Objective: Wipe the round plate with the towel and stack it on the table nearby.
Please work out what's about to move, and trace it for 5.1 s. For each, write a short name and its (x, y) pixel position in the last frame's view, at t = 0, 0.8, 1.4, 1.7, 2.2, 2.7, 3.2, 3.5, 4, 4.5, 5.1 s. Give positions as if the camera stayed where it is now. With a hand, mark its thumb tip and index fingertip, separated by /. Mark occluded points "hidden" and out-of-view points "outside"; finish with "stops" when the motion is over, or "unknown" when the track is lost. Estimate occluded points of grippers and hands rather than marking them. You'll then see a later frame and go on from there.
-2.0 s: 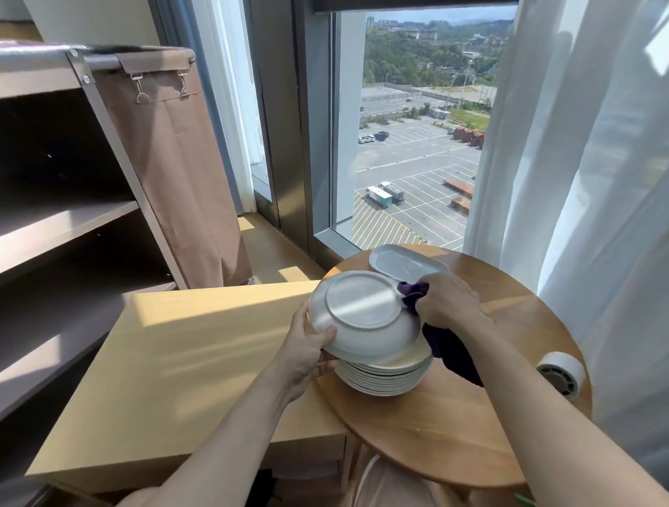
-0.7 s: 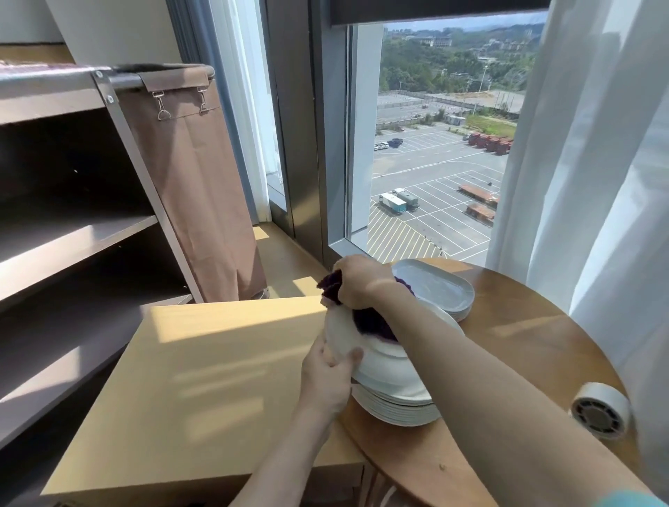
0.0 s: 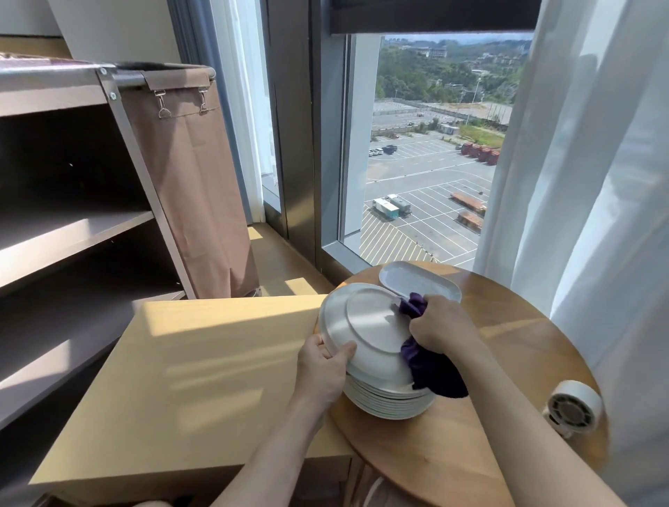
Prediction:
purple towel: (431, 355) (387, 341) (414, 374) (373, 350) (411, 349) (372, 369) (366, 366) (360, 359) (362, 331) (402, 337) (416, 391)
left hand: (352, 340)/(341, 335) (352, 337)/(339, 336) (351, 337)/(337, 338) (354, 332)/(338, 337) (351, 342)/(338, 341) (321, 314)/(351, 327) (316, 326)/(348, 325) (313, 330)/(345, 338) (330, 331)/(342, 339) (343, 335)/(341, 339) (353, 350)/(347, 340)
right hand: (423, 323)/(419, 318) (370, 303)/(364, 288) (378, 338)/(388, 335) (354, 313)/(350, 303) (394, 314)/(392, 307) (361, 388)/(358, 357) (329, 348)/(320, 331) (318, 322)/(317, 313) (333, 290)/(332, 288) (392, 296)/(379, 291) (414, 353)/(400, 331)

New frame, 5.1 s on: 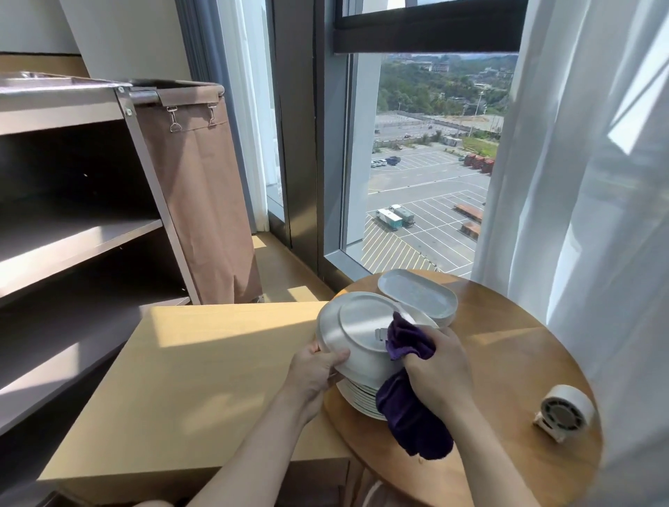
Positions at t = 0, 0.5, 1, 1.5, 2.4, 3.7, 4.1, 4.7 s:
white round plate: (369, 339) (368, 337) (307, 312) (248, 351) (220, 392) stops
purple towel: (411, 392) (407, 396) (368, 394) (313, 424) (305, 485) (265, 429) (356, 380) (411, 351)
left hand: (351, 353)/(346, 343) (353, 352)/(347, 333) (287, 338)/(270, 306) (220, 403)/(224, 382) (184, 468)/(207, 454) (212, 461)/(225, 429) (304, 361)/(310, 351) (348, 362)/(343, 321)
right hand: (410, 355)/(396, 334) (406, 375)/(402, 339) (366, 379)/(359, 337) (306, 410)/(304, 364) (296, 458)/(294, 418) (260, 403)/(257, 378) (360, 352)/(340, 329) (390, 329)/(392, 317)

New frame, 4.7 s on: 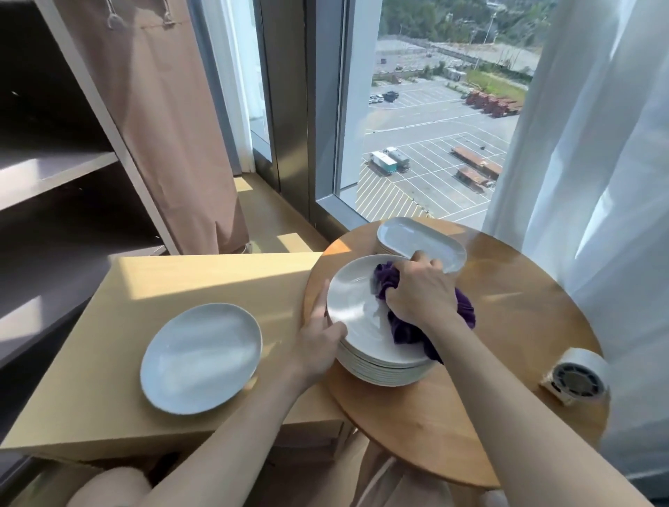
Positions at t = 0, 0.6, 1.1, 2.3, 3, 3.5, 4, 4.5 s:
purple towel: (416, 312) (385, 336) (413, 319) (475, 337) (405, 296) (382, 343) (470, 307) (412, 298)
left hand: (345, 327)/(340, 278) (355, 329)/(334, 282) (349, 324)/(333, 278) (337, 312)/(332, 276) (338, 302)/(330, 272) (345, 298)/(330, 275) (340, 315)/(335, 274) (336, 295)/(333, 275)
right hand: (393, 287)/(396, 273) (367, 325)/(356, 316) (403, 308)/(398, 284) (420, 317)/(429, 320) (357, 290)/(357, 270) (367, 336)/(367, 338) (407, 288)/(417, 290) (358, 288)/(366, 272)

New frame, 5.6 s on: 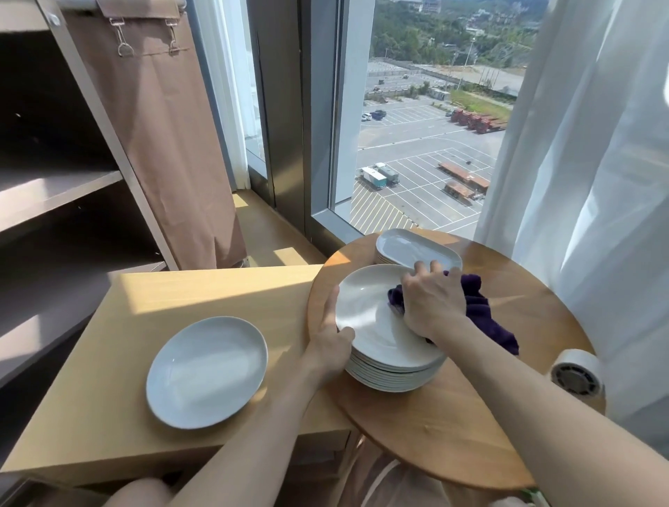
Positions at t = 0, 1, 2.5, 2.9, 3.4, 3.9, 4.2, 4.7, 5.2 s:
purple towel: (465, 312) (454, 344) (424, 356) (428, 347) (430, 347) (442, 350) (457, 364) (468, 386) (469, 381)
white round plate: (392, 316) (392, 316) (392, 316) (392, 316) (394, 315) (388, 314) (393, 316) (401, 316) (411, 303)
left hand: (345, 334)/(337, 290) (349, 324)/(339, 284) (344, 318)/(335, 285) (345, 316)/(347, 293) (354, 337)/(351, 297) (361, 326)/(329, 293) (385, 364)/(382, 346) (377, 354)/(372, 363) (387, 330)/(393, 330)
right hand: (396, 295)/(409, 287) (388, 331)/(404, 346) (395, 337)/(393, 322) (388, 312)/(396, 306) (392, 314)/(395, 307) (431, 308)/(428, 301) (455, 328)/(448, 310) (463, 351)/(475, 331) (466, 352)/(486, 333)

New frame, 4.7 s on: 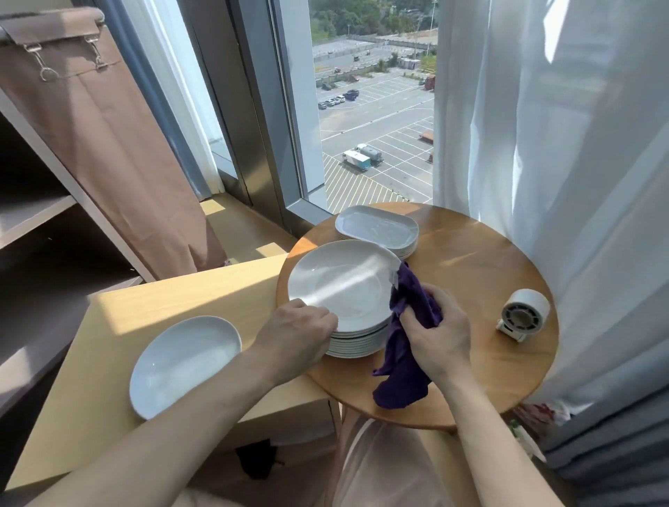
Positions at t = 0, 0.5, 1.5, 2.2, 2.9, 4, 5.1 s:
purple towel: (407, 337) (404, 332) (385, 341) (328, 340) (312, 284) (382, 328) (369, 321)
white round plate: (346, 285) (348, 271) (302, 273) (316, 280) (310, 285) (319, 285) (319, 287)
left hand: (327, 324)/(326, 332) (328, 299)/(334, 298) (264, 280)/(262, 276) (291, 303)/(299, 291) (294, 301)/(295, 291) (299, 309)/(293, 297) (298, 309)/(292, 302)
right hand: (401, 307)/(405, 286) (401, 306)/(412, 285) (375, 321)/(382, 296) (311, 333)/(315, 309) (273, 239)/(281, 238) (355, 290)/(363, 284) (343, 284)/(346, 280)

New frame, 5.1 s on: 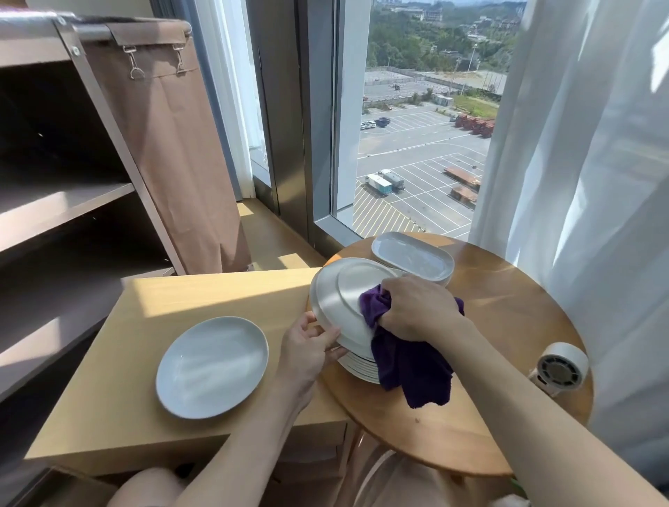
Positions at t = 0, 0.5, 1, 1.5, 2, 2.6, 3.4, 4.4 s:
purple towel: (410, 350) (373, 325) (415, 336) (354, 397) (423, 355) (429, 300) (355, 290) (407, 348)
right hand: (387, 309)/(392, 305) (356, 275)/(355, 265) (411, 287)/(414, 291) (342, 359)/(360, 344) (424, 319)/(424, 314) (395, 260)/(399, 263) (313, 264)/(321, 264) (400, 300)/(415, 306)

